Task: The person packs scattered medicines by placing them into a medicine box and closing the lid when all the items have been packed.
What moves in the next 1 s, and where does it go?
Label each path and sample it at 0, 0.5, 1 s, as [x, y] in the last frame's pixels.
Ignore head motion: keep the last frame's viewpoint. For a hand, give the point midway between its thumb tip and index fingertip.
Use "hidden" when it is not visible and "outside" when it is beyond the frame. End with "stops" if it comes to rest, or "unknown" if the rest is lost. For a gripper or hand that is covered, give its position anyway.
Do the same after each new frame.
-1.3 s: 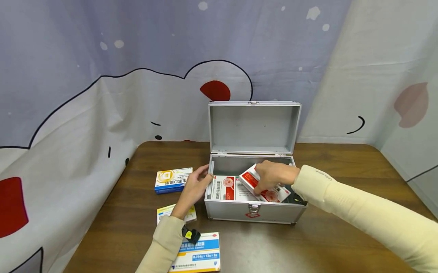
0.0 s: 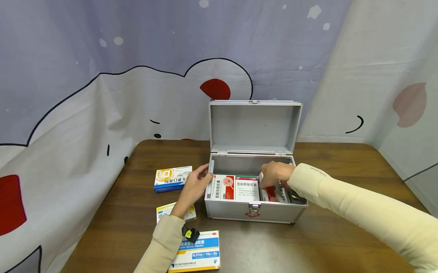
right hand: [264, 183] [263, 180] [282, 170]

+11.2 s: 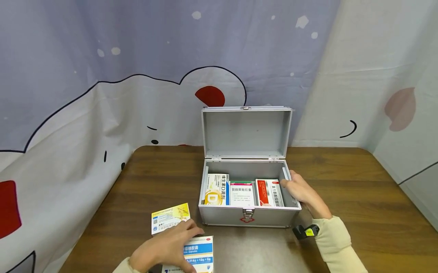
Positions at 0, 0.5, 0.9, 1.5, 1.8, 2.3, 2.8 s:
white capsule carton with blue and yellow stripes: [188, 256] [191, 257] [192, 256] [186, 243] [181, 229] [187, 209] [206, 188]
left hand: [203, 250] [203, 258] [202, 253] [197, 235] [193, 222] [197, 204] [214, 182]

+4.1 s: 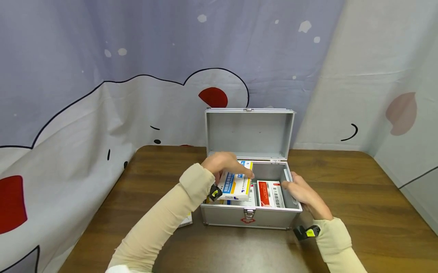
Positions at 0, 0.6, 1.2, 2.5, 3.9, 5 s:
white capsule carton with blue and yellow stripes: [235, 180] [242, 188] [247, 192] stops
yellow and white medicine carton: [185, 221] [185, 221] [185, 221] hidden [172, 218] [172, 207]
left hand: [242, 173] [248, 179] [251, 183] [248, 184] [183, 214] [180, 204]

